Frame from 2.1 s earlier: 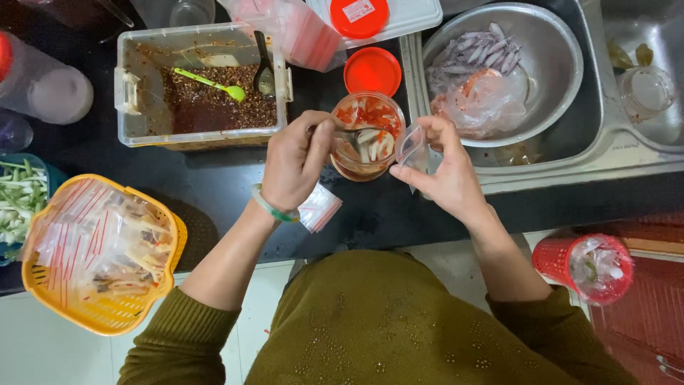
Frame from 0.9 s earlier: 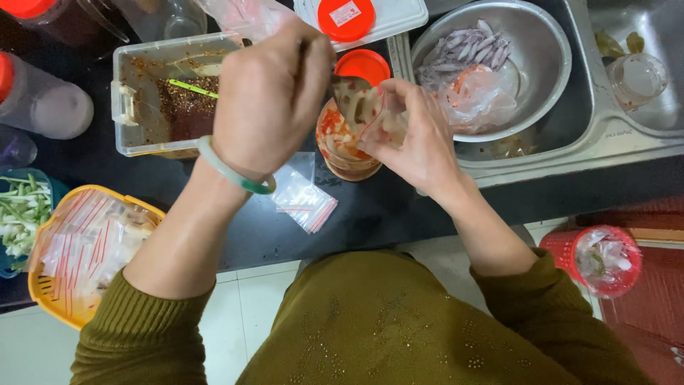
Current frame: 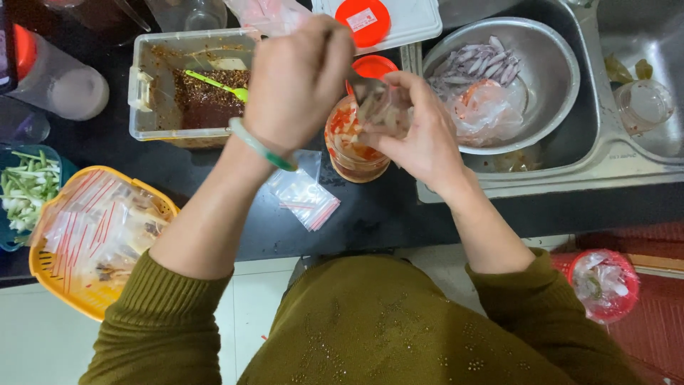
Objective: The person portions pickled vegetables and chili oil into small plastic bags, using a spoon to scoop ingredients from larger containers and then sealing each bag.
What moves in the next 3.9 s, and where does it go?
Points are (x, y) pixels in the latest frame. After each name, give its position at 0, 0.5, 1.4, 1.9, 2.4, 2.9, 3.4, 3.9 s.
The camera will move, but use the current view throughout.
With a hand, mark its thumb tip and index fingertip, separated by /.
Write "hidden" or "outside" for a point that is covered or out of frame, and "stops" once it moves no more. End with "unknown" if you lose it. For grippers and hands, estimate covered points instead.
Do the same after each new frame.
metal spoon: (357, 86) (344, 85) (322, 83) (338, 121) (333, 118) stops
black serving spoon: (267, 63) (267, 63) (267, 63) (267, 63) (273, 56) (271, 66) (236, 86) (202, 83)
small clear zip bag: (385, 110) (383, 118) (421, 101) (429, 114) (378, 179) (310, 191) (267, 161) (277, 149)
left hand: (339, 37)/(341, 48) (322, 50)/(330, 60) (280, 55)/(299, 67) (338, 140)/(332, 85) (280, 60)/(262, 57) (265, 75)/(262, 82) (211, 66)/(220, 72) (171, 68)/(177, 77)
right hand: (362, 138)/(389, 81) (370, 140)/(384, 85) (395, 121)/(427, 56) (435, 116)/(426, 69) (381, 202)/(385, 134) (300, 209)/(310, 159) (268, 154)/(271, 121) (275, 149)/(278, 115)

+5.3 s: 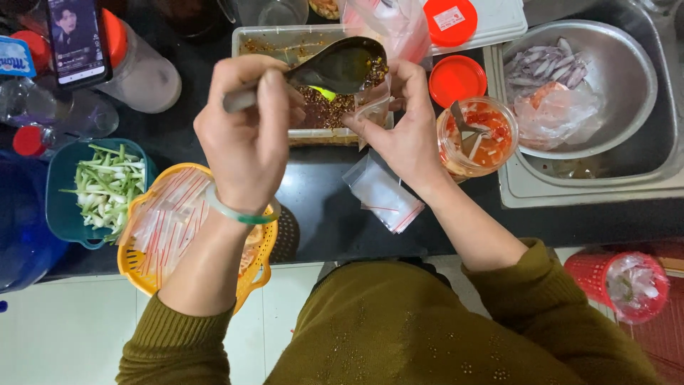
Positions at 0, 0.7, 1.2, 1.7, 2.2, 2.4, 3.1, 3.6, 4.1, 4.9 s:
black serving spoon: (310, 75) (349, 66) (361, 68) stops
small clear zip bag: (373, 108) (402, 173) (405, 142) (368, 161) (354, 178) (346, 188) (344, 202) (339, 221) (201, 250) (207, 243)
left hand: (269, 74)/(277, 73) (347, 51)/(351, 56) (381, 178)/(381, 120) (373, 162)/(371, 154) (352, 193)/(352, 191) (334, 209)/(330, 202) (338, 219)/(339, 215) (323, 246)/(323, 238) (181, 277)/(162, 267) (370, 208)/(367, 187)
right hand: (346, 116)/(384, 68) (382, 184)/(409, 146) (382, 166)/(419, 116) (392, 147)/(391, 135) (361, 182)/(359, 175) (350, 190)/(346, 179) (344, 207)/(338, 196) (330, 230)/(329, 226) (342, 222)/(331, 211) (417, 235)/(410, 230)

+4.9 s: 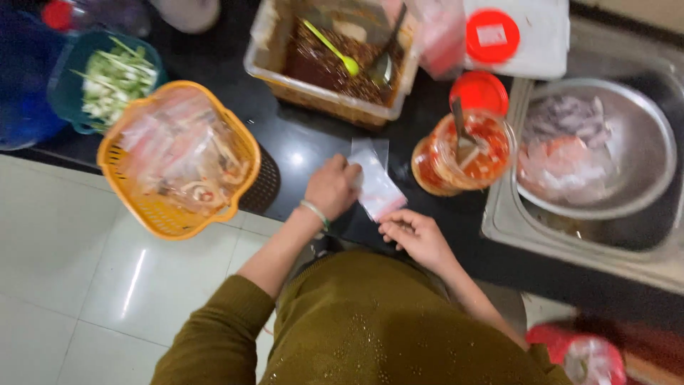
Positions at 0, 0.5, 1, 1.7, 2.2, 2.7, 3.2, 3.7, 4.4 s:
metal spoon: (461, 126) (461, 126) (461, 126) (461, 126) (461, 126) (461, 126) (461, 126) (474, 138) (461, 143)
small clear zip bag: hidden (375, 180) (380, 194) (374, 214) (386, 210) (395, 201) (440, 222) (477, 225) (482, 224)
left hand: (354, 192)/(357, 170) (360, 187)/(356, 187) (366, 189)/(358, 171) (367, 210)/(373, 208) (371, 219)/(383, 214) (386, 192)/(387, 193) (427, 232)/(426, 234) (492, 127)/(488, 130) (473, 120)/(469, 132)
right hand: (386, 227)/(381, 221) (374, 198)/(371, 197) (384, 187)/(383, 192) (374, 214)/(374, 217) (393, 214)/(395, 223) (404, 213)/(408, 208) (428, 244)/(425, 194) (476, 237)/(471, 207) (477, 234)/(480, 201)

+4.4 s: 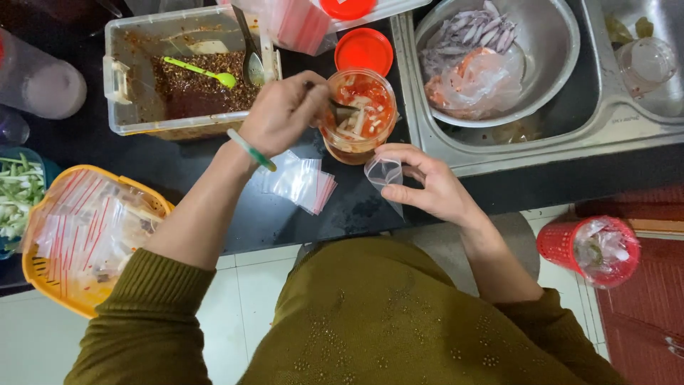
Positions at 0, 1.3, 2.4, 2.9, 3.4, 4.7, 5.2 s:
metal spoon: (340, 109) (333, 113) (316, 51) hidden hidden (329, 88) (324, 97)
small clear zip bag: (386, 179) (392, 169) (388, 83) (376, 86) (376, 85) (449, 60) (438, 103)
left hand: (324, 86)/(333, 98) (300, 94)/(318, 100) (286, 8)/(304, 34) unknown
right hand: (384, 191)/(377, 158) (386, 183)/(385, 147) (371, 107)/(393, 58) (351, 104)/(380, 56) (357, 111)/(381, 64) (514, 24)/outside (482, 78)/(434, 52)

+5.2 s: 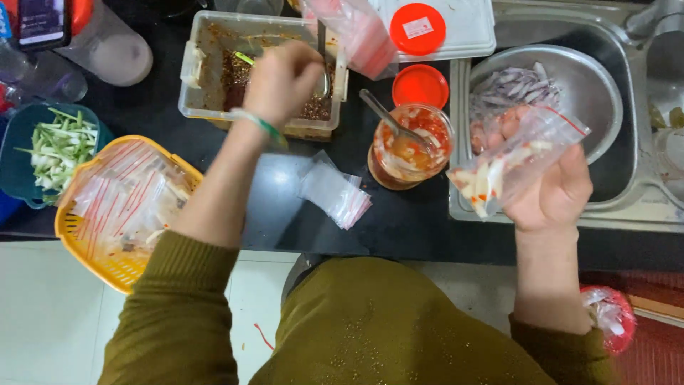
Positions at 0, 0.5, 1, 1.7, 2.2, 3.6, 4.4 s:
black serving spoon: (322, 59) (315, 67) (296, 63) (265, 58) (202, 42) (318, 58) (313, 62)
small clear zip bag: (515, 160) (428, 197) (351, 194) (329, 142) (305, 110) (323, 142) (299, 152)
left hand: (320, 71)/(325, 67) (322, 30)/(317, 28) (321, 69)/(314, 78) (245, 35)/(257, 47) (152, 28)/(184, 33) (320, 47)/(318, 33) (301, 140)/(303, 119)
right hand: (569, 149)/(519, 114) (455, 199)/(434, 156) (353, 187)/(357, 160) (315, 147)/(330, 116) (287, 126)/(318, 84) (304, 157)/(334, 118) (313, 139)/(318, 120)

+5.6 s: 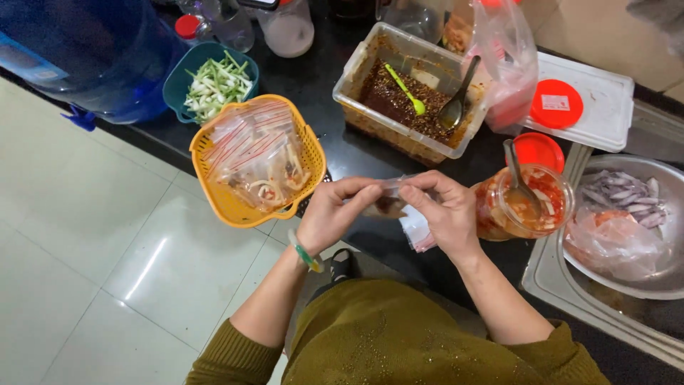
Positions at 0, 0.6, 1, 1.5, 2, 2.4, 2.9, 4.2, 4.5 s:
small clear zip bag: (389, 198) (265, 152) stops
small clear zip bag: hidden (417, 207) (417, 207) (433, 211) (412, 215) (415, 217) (421, 205) (443, 235) (466, 277)
left hand: (380, 187)/(389, 185) (256, 143)/(261, 137) (305, 136)/(314, 121) (429, 209)/(422, 204) (421, 233)/(417, 204) (404, 215)/(413, 210) (405, 192)/(408, 186) (442, 237)/(435, 237) (473, 271)/(468, 268)
right hand: (399, 187)/(401, 185) (425, 234)/(425, 222) (431, 224)/(431, 221) (442, 216)/(438, 210) (412, 212)/(420, 218) (409, 215)/(415, 221) (419, 217)/(415, 223) (448, 262)/(455, 220) (459, 279)/(449, 239)

